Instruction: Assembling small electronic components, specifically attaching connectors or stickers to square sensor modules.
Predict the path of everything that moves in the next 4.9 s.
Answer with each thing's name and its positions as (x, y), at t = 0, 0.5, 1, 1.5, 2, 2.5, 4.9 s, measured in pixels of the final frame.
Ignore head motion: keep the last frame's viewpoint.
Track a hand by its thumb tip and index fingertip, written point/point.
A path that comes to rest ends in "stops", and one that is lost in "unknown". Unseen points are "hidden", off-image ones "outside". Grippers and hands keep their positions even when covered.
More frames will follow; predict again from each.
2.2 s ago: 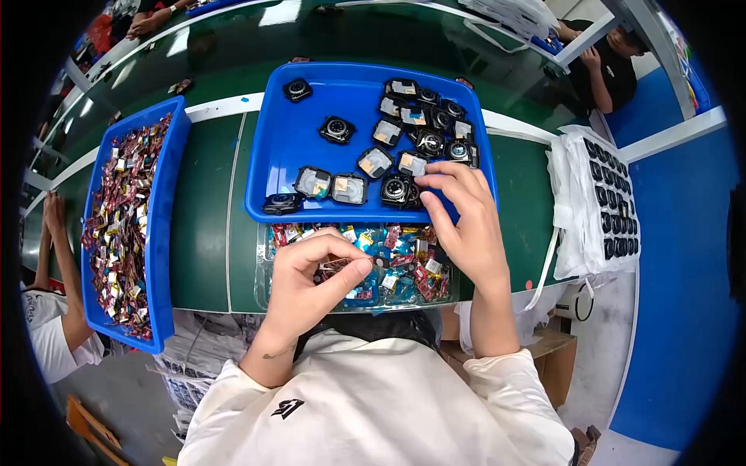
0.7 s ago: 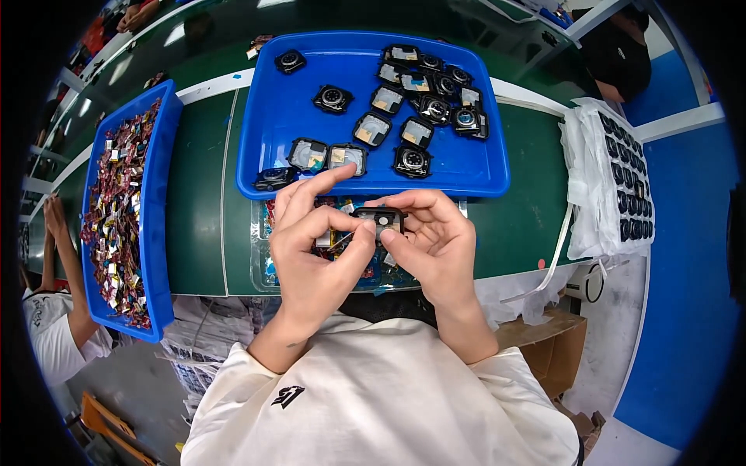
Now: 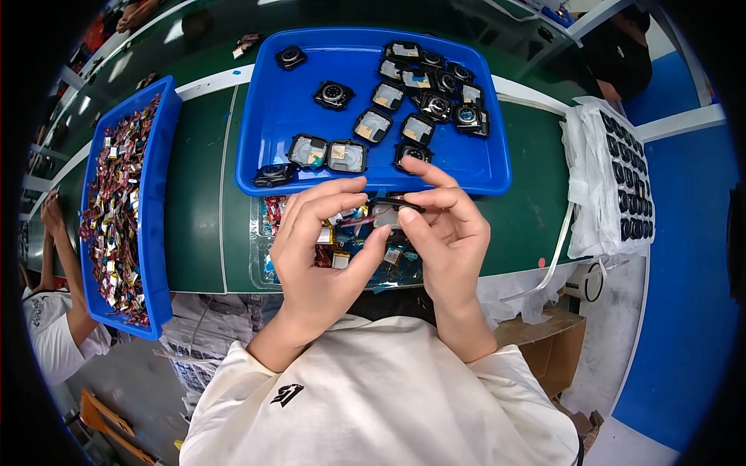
black watch case: (394, 214) (405, 210) (411, 219) (397, 227) (556, 47) (487, 52) (487, 52)
red circuit board with battery: (354, 223) (382, 219) (394, 225) (391, 243) (546, 46) (483, 49) (483, 49)
left hand: (382, 223)/(370, 213) (373, 234)/(370, 218) (382, 232)/(379, 226) (382, 236)/(371, 223) (376, 245)/(365, 244) (382, 236)/(379, 211) (387, 257)/(382, 249)
right hand: (405, 213)/(410, 197) (411, 208)/(421, 188) (403, 225)/(426, 218) (399, 231)/(399, 208) (532, 64)/(542, 66) (532, 63)/(545, 70) (405, 242)/(403, 219)

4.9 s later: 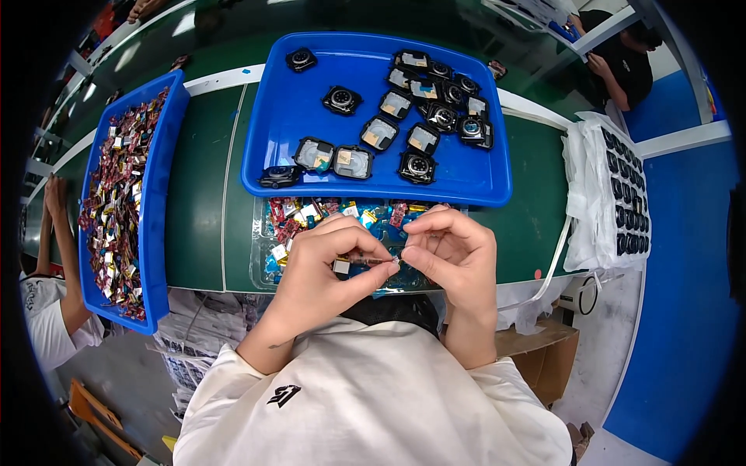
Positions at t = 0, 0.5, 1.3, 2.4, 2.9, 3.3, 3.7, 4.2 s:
black watch case: (422, 139) (422, 139) (422, 139) (412, 160) (392, 220) (385, 228) (384, 228) (406, 227)
red circuit board with battery: (361, 261) (359, 258) (332, 253) (321, 246) (342, 247) (339, 239) (343, 240) (384, 242)
left hand: (387, 263)/(383, 254) (383, 260)/(384, 252) (366, 253)/(365, 247) (352, 249)/(349, 245) (375, 239)/(374, 232) (365, 231)/(363, 226) (372, 231)/(368, 224) (375, 259)/(372, 246)
right hand: (405, 249)/(405, 226) (401, 262)/(411, 252) (432, 157)/(432, 152) (434, 178)/(429, 169) (394, 229)/(406, 182) (385, 238)/(383, 209) (389, 231)/(386, 210) (405, 224)/(409, 202)

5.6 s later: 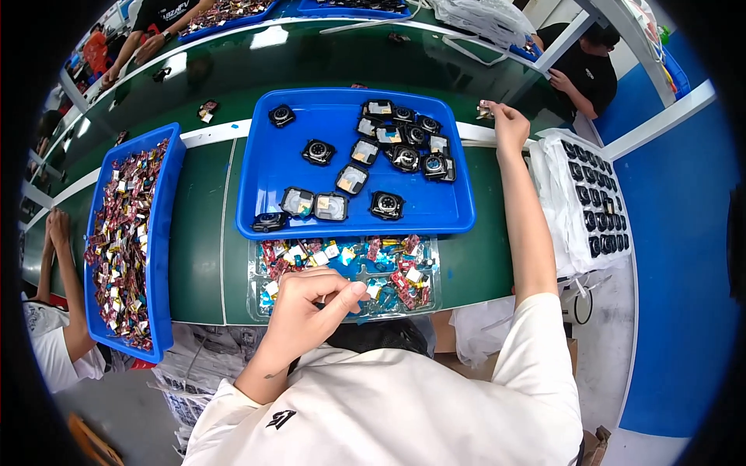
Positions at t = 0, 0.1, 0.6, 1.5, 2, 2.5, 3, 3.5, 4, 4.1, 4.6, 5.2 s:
black watch case: (387, 205) (387, 205) (387, 205) (387, 205) (387, 205) (387, 205) (387, 205) (387, 205) (402, 226) (383, 242) (365, 256) (359, 255)
red circuit board with battery: hidden hidden hidden (357, 266) (363, 281) (337, 296) (314, 270) (293, 268) (297, 269) (306, 273) (320, 277) (319, 270)
left hand: (365, 289)/(359, 296) (364, 284)/(358, 287) (373, 255)/(365, 252) (347, 260)/(338, 258) (355, 288)/(361, 272) (361, 300)/(357, 291) (342, 265)/(340, 262) (310, 257)/(310, 256) (319, 263)/(321, 262) (333, 270)/(334, 267) (347, 261)/(346, 258) (346, 256)/(345, 255)
right hand: (496, 104)/(500, 108) (492, 106)/(498, 113) (492, 107)/(497, 109) (367, 275)/(372, 267) (372, 288)/(367, 276) (381, 293)/(383, 293) (354, 299)/(360, 269) (402, 220)/(402, 198) (392, 245)/(407, 231) (384, 262)/(389, 237) (366, 259)/(368, 238) (357, 264)/(369, 242)

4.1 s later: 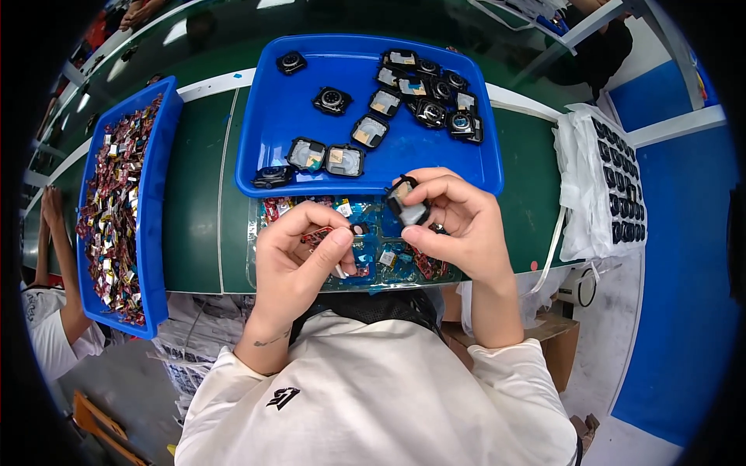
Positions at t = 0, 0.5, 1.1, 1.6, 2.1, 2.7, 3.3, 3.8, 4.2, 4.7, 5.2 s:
black watch case: (407, 203) (385, 218) (378, 216) (390, 209) (404, 218) (400, 249) (521, 73) (510, 71) stops
red circuit board with battery: (316, 235) (329, 241) (329, 232) (359, 217) (386, 229) (389, 264) (529, 69) (493, 64) stops
red circuit board with battery: hidden hidden hidden hidden hidden hidden hidden (308, 247) (319, 250) (367, 243) (375, 234)
left hand: (347, 233)/(348, 229) (363, 222)/(362, 218) (362, 216)/(360, 215) (371, 222)/(367, 212) (381, 239)/(377, 232) (382, 258)/(373, 242) (360, 246)/(357, 241) (328, 250)/(319, 215) (337, 253)/(332, 241) (347, 237)/(328, 215) (373, 250)/(363, 237)
right hand: (406, 225)/(413, 197) (385, 221)/(388, 197) (375, 226)/(390, 201) (403, 210)/(411, 190) (396, 218)/(419, 208) (401, 256)/(403, 227) (515, 71)/(523, 76) (527, 77)/(524, 78) (412, 252)/(414, 235) (366, 256)/(365, 232) (390, 237)/(381, 226)

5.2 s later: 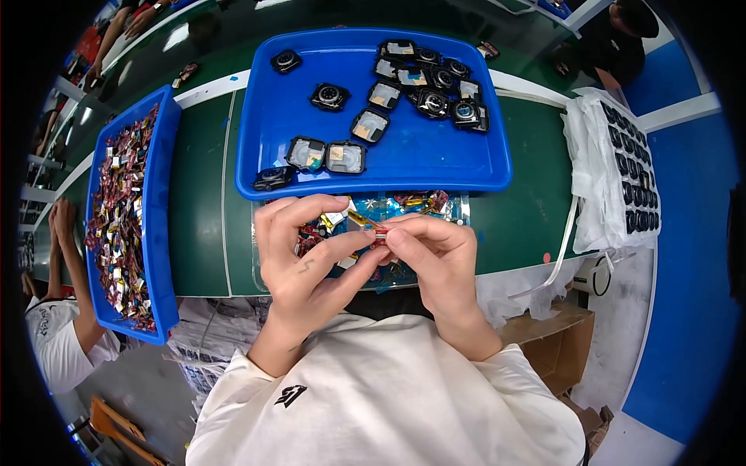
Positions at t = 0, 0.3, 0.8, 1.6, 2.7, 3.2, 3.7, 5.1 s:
red circuit board with battery: (377, 234) (348, 241) (391, 243) (364, 260) (338, 261) (341, 265) (320, 256) (277, 199)
left hand: (376, 250)/(364, 237) (368, 256)/(358, 241) (372, 269)/(362, 251) (386, 267)/(379, 255) (370, 268)/(369, 261) (373, 269)/(374, 265) (350, 261)/(347, 257) (286, 188)/(282, 191)
right hand: (392, 236)/(382, 225) (369, 268)/(380, 225) (392, 252)/(396, 243) (415, 243)/(416, 238) (402, 248)/(393, 249) (400, 252)/(394, 258) (393, 233)/(411, 241) (411, 44)/(416, 49)

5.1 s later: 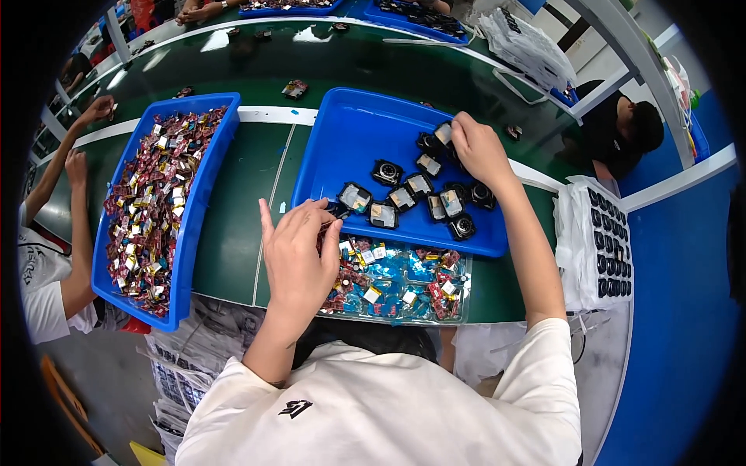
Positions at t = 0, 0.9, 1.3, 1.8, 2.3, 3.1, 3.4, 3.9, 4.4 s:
black watch case: hidden (409, 262) (405, 268) (404, 271) (411, 266) (425, 279) (416, 317) (424, 346) (430, 353)
red circuit board with battery: (326, 230) (371, 266) (369, 266) (369, 264) (396, 266) (406, 274) (404, 319) (410, 345) (415, 348)
black watch case: (335, 211) (354, 203) stops
left hand: (336, 222)/(332, 224) (401, 269)/(399, 261) (394, 270)/(393, 266) (392, 266)/(389, 262) (393, 271)/(391, 258) (401, 277)/(392, 260) (401, 311)/(399, 302) (412, 334)/(413, 325) (421, 338)/(422, 329)
right hand: (448, 127)/(451, 130) (407, 267)/(404, 245) (403, 277)/(396, 251) (403, 274)/(396, 251) (421, 264)/(414, 247) (412, 282)/(418, 261) (419, 321)/(419, 303) (437, 348)/(427, 345) (441, 355)/(432, 355)

